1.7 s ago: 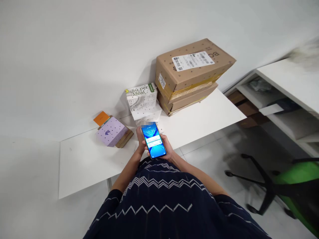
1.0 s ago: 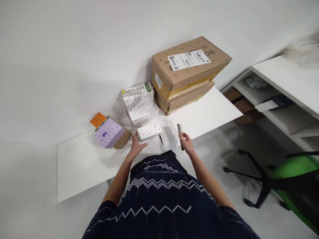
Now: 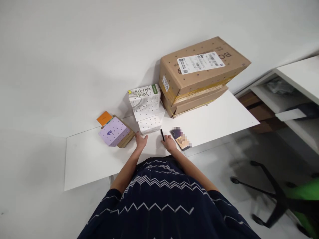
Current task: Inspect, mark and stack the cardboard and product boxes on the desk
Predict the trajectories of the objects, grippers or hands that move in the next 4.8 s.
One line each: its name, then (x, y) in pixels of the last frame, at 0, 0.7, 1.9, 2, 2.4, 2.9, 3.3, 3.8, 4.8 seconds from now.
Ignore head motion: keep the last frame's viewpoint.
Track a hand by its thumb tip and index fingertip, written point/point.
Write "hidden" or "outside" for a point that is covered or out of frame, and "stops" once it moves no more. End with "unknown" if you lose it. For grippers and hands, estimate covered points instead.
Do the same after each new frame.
purple dotted box: (114, 131) (114, 133) (157, 136) (157, 134) (146, 128) (147, 119) (150, 122) (150, 128) (148, 119)
black marker pen: (163, 137) (164, 142) (180, 135) (180, 134) (174, 137) (171, 131) (172, 128) (170, 132) (169, 125)
left hand: (147, 136)/(142, 131) (109, 135)/(107, 136) (144, 133)/(143, 126) (143, 133)/(143, 126) (142, 134)/(132, 120) (146, 129)/(132, 109) (144, 134)/(139, 116) (139, 137)/(136, 128) (146, 132)/(136, 115)
right hand: (163, 140)/(165, 138) (165, 143)/(165, 142) (175, 132)/(173, 137) (175, 131)/(173, 136) (167, 133)/(165, 130) (164, 127)/(163, 122) (167, 123)/(161, 122) (164, 130)/(162, 131) (159, 126)/(157, 121)

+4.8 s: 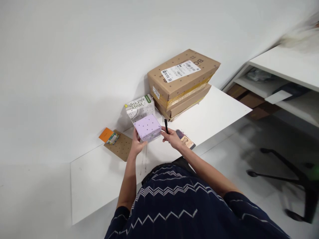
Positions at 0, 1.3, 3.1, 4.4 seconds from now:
smartphone: (185, 139) (185, 139) (185, 139) (183, 150)
black marker pen: (167, 129) (159, 111) (165, 138) (164, 142)
left hand: (149, 141)/(136, 126) (153, 131)/(153, 129) stops
right hand: (160, 133)/(157, 129) (147, 117)/(148, 120) (166, 144)/(168, 142) (187, 146)/(179, 146)

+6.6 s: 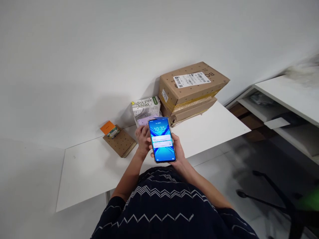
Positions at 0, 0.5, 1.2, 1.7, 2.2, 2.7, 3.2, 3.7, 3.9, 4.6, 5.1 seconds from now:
smartphone: (162, 140) (185, 144) (177, 145) (178, 145) (177, 144) (177, 144) (180, 147) stops
purple dotted box: (144, 123) (151, 127) (149, 118) stops
small orange-topped product box: (110, 129) (110, 129) (110, 129) (111, 127) (110, 134) (136, 137) (157, 141) (161, 140) stops
left hand: (155, 133)/(155, 129) (149, 135)/(136, 120) (144, 129)/(141, 111) (119, 124)/(111, 122) (107, 131)/(99, 131) (125, 136)/(130, 132) (149, 141)/(145, 136) (159, 148)/(149, 133) (161, 150)/(152, 133) (162, 149)/(154, 134) (153, 147)/(152, 137)
right hand: (169, 132)/(153, 133) (184, 144)/(185, 144) (174, 147)/(177, 142) (174, 148)/(178, 143) (174, 148)/(178, 142) (174, 147)/(178, 141) (165, 142)/(163, 136) (168, 141)/(162, 144) (168, 142)/(161, 145) (161, 145)/(164, 136) (170, 137)/(166, 139)

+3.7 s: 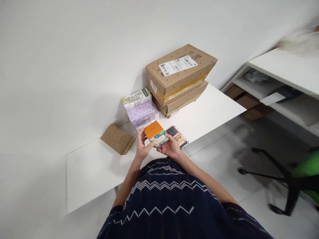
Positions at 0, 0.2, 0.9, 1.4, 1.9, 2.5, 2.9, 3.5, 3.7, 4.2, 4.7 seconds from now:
small orange-topped product box: (156, 133) (157, 133) (156, 135) (156, 134) (157, 134) (151, 138) (151, 142) (155, 143) stops
black marker pen: (159, 135) (159, 135) (159, 135) (159, 135) (159, 135) (159, 135) (159, 135) (175, 135) (166, 138) (164, 139) (163, 140)
left hand: (154, 142)/(144, 128) (157, 143)/(146, 128) (158, 142)/(149, 128) (150, 141)/(147, 131) (156, 145)/(148, 129) (152, 144)/(144, 132) (153, 149)/(149, 136) (155, 148)/(154, 139) stops
right hand: (164, 133)/(158, 137) (164, 134)/(158, 138) (157, 138)/(160, 129) (166, 129)/(162, 131) (164, 133)/(159, 134) (159, 138)/(159, 144) (158, 139)/(162, 137) (168, 137)/(168, 138) (159, 139)/(159, 138) stops

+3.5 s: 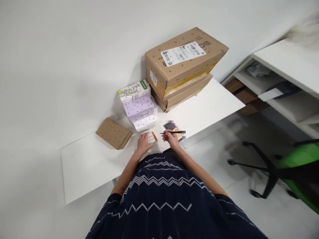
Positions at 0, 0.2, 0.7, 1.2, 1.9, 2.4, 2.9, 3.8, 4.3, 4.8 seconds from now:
smartphone: (174, 130) (174, 130) (174, 130) (174, 130) (174, 130) (173, 130) (173, 134) (156, 144) (156, 144) (162, 139)
black marker pen: (173, 132) (165, 134) (162, 135) (161, 135) (161, 133) (159, 135) stops
right hand: (165, 132)/(165, 133) (156, 135)/(156, 133) (155, 135)/(155, 134) (155, 135)/(155, 134) (160, 138)/(161, 139) (168, 134)/(173, 128) (173, 132)/(171, 130) (160, 137)/(148, 145) (160, 137)/(148, 144) (167, 134)/(156, 136)

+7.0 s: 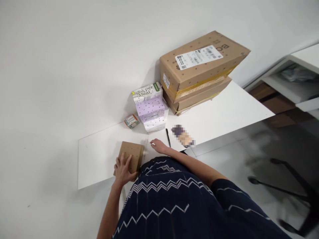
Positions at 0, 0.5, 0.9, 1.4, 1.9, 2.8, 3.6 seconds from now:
small flat brown cardboard box: (131, 158) (152, 152) (157, 144) (155, 144) (162, 141) stops
black marker pen: (168, 138) (168, 138) (168, 135) (179, 135) (180, 134) (191, 139) (180, 132)
left hand: (135, 171)/(130, 156) (146, 168)/(155, 152) (151, 162)/(157, 146) (132, 146)/(133, 145) (147, 140)/(147, 138) (145, 142)/(145, 141) (155, 140)/(147, 135)
right hand: (151, 144)/(149, 143) (170, 141)/(169, 142) (169, 139)/(169, 136) (177, 139)/(174, 140) (175, 137)/(176, 135) (184, 137)/(182, 138) (174, 135)/(177, 134)

